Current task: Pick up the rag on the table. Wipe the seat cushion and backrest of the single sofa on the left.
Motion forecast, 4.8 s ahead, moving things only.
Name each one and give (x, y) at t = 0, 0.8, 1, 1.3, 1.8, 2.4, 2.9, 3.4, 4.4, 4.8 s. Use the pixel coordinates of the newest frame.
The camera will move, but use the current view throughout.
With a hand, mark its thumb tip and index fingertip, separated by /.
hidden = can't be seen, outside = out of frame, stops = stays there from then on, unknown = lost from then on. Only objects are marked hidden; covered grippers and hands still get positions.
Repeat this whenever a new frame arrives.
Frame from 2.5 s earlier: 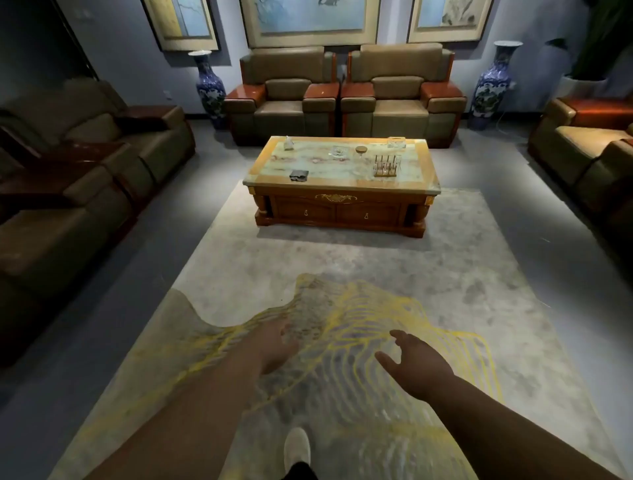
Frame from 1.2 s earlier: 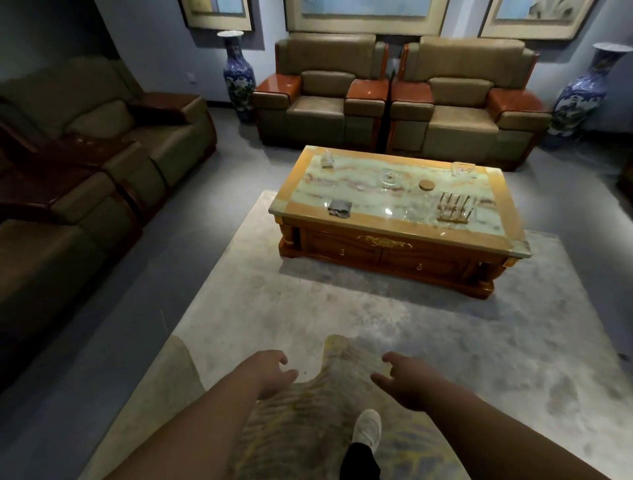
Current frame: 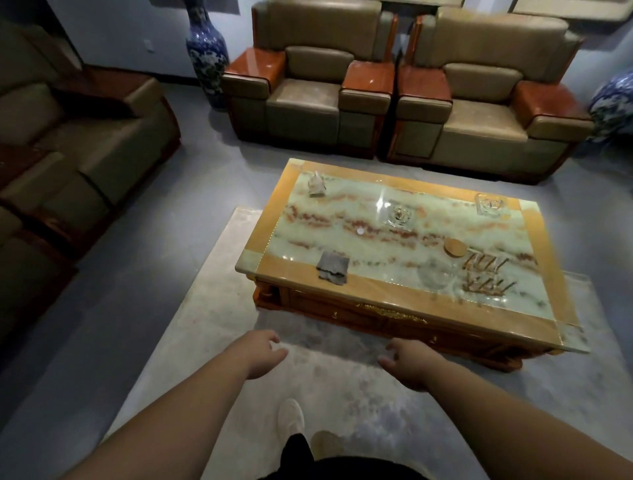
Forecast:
gray rag: (332, 267) (332, 267) (332, 267) (332, 267) (329, 262) (330, 268) (333, 234) (321, 188) (328, 232) (281, 247)
left hand: (289, 348)/(278, 340) (281, 257)/(275, 258) (285, 246)/(279, 249) (294, 237)/(289, 240) (295, 253)/(292, 251) (298, 264)/(297, 266) (288, 217)/(286, 220) (263, 180)/(263, 183) (270, 247)/(267, 251) (226, 295)/(223, 300)
right hand: (377, 358)/(390, 347) (338, 260)/(348, 263) (338, 248)/(346, 249) (343, 232)/(352, 236) (326, 254)/(333, 253) (333, 263)/(333, 262) (327, 215)/(329, 219) (312, 173)/(317, 177) (316, 223)/(323, 224) (263, 241)/(274, 243)

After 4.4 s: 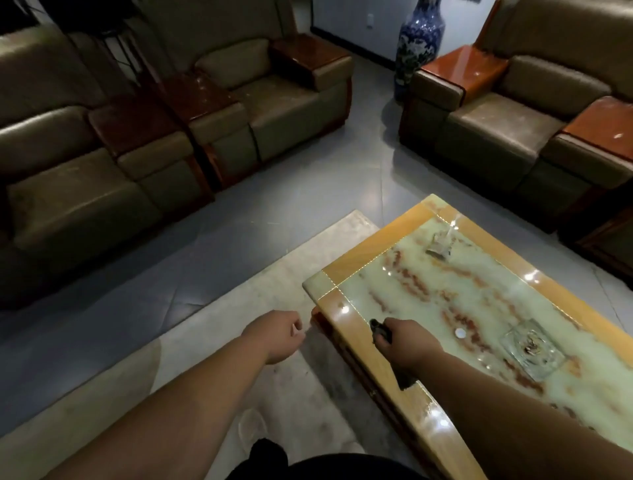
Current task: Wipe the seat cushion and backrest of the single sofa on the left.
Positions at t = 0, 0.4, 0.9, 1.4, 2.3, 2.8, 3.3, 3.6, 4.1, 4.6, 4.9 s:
gray rag: (390, 348) (323, 334) (150, 362) outside outside outside outside outside outside outside outside
left hand: (304, 331)/(301, 330) (225, 361)/(223, 361) (8, 447)/(10, 447) outside outside outside outside outside outside outside outside
right hand: (377, 334)/(387, 341) (299, 323)/(312, 329) (96, 359)/(120, 358) outside outside outside outside outside outside outside outside

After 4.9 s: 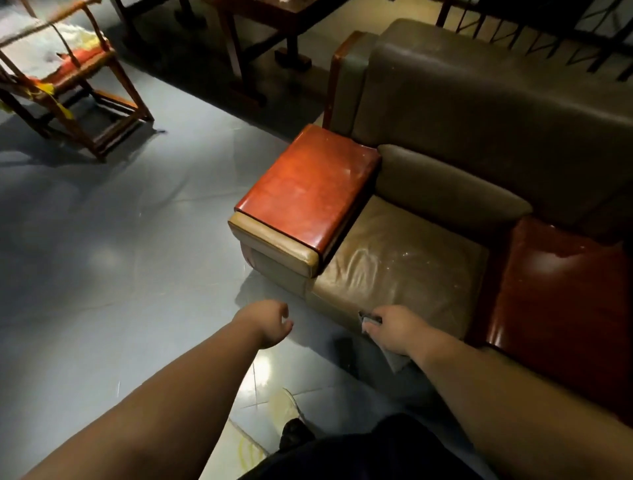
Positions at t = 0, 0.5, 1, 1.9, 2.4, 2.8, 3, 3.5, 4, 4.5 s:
gray rag: (383, 341) (386, 321) (380, 271) (347, 278) (346, 272) (330, 295) (351, 263) (353, 258) stops
left hand: (293, 320)/(285, 314) (310, 296)/(304, 291) (326, 261)/(322, 260) (323, 238)/(330, 223) (323, 241)/(329, 225) stops
right hand: (364, 323)/(370, 328) (370, 299)/(379, 304) (372, 255)/(376, 265) (336, 283)/(342, 285) (333, 280)/(340, 265) (320, 303)/(322, 286) (338, 270)/(344, 257) (341, 262)/(347, 250) (345, 256)/(353, 248) (342, 262)/(353, 252)

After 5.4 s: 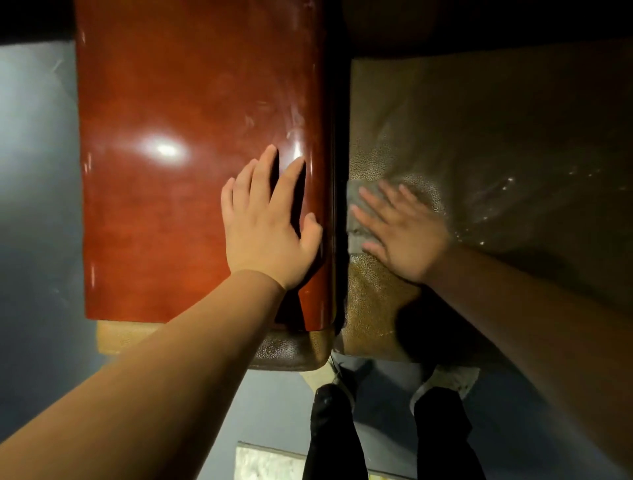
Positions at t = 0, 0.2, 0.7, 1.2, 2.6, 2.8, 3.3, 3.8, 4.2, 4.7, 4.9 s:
gray rag: (376, 215) (372, 204) (366, 194) (372, 193) (374, 117) (370, 123) (363, 103) (365, 94) (375, 77) (422, 71) (376, 121)
left hand: (307, 213)/(292, 162) (304, 215)/(290, 162) (306, 218)/(292, 166) (305, 219)/(290, 162) (311, 95)/(290, 39) stops
right hand: (363, 238)/(358, 202) (353, 228)/(349, 198) (352, 221)/(345, 195) (352, 225)/(361, 183) (359, 149)/(359, 120) (350, 153)/(353, 123) (347, 133)/(348, 109) (347, 125)/(351, 100) (362, 89)/(372, 64) (405, 81)/(427, 58) (354, 148)/(359, 120)

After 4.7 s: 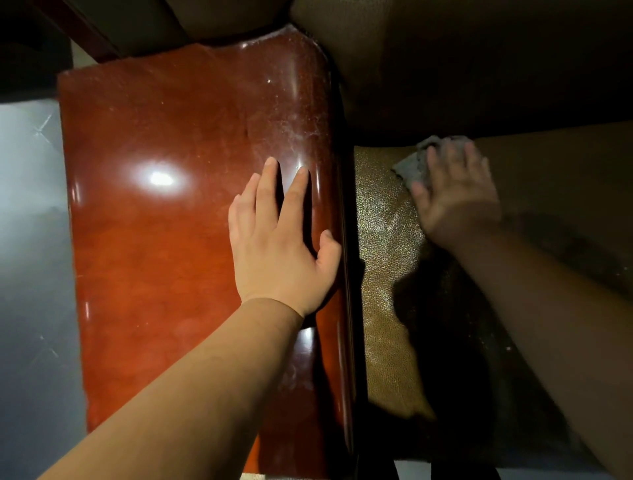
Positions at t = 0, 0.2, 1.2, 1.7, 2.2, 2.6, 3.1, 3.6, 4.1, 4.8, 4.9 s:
gray rag: (433, 165) (387, 218) (394, 239) (409, 260) (438, 257) (420, 295) (426, 326) (440, 366) (458, 370) (510, 304) (438, 367)
left hand: (323, 232)/(297, 174) (322, 233)/(297, 174) (321, 230)/(294, 170) (324, 231)/(298, 172) (322, 229)/(296, 170) (320, 229)/(294, 172) (322, 225)/(296, 167) (378, 333)/(375, 284) (384, 359)/(370, 343) (382, 356)/(368, 344) (380, 358)/(366, 346)
right hand: (417, 179)/(437, 148) (366, 250)/(368, 212) (393, 273)/(390, 228) (409, 294)/(418, 257) (440, 280)/(429, 245) (429, 323)/(418, 281) (435, 352)/(419, 312) (444, 396)/(438, 349) (460, 401)/(463, 351) (494, 334)/(513, 292) (441, 399)/(434, 355)

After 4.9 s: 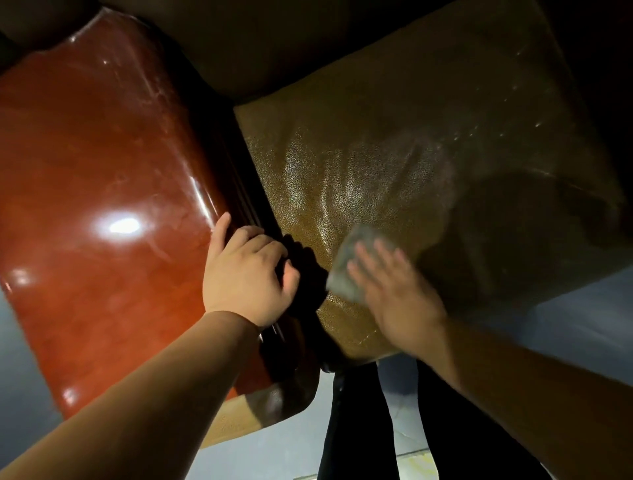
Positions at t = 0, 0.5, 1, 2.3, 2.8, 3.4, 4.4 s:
gray rag: (360, 265) (404, 258) (476, 247) (603, 213) (575, 180) (509, 190) (450, 153)
left hand: (288, 264)/(281, 262) (282, 263)/(274, 236) (286, 263)/(273, 235) (420, 214)/(391, 182) (406, 202)/(377, 172) (407, 205)/(378, 175) (390, 172)/(365, 141)
right hand: (371, 290)/(354, 256) (397, 290)/(408, 251) (453, 280)/(479, 245) (588, 235)/(609, 200) (578, 184)/(600, 155) (500, 213)/(503, 176) (452, 179)/(444, 145)

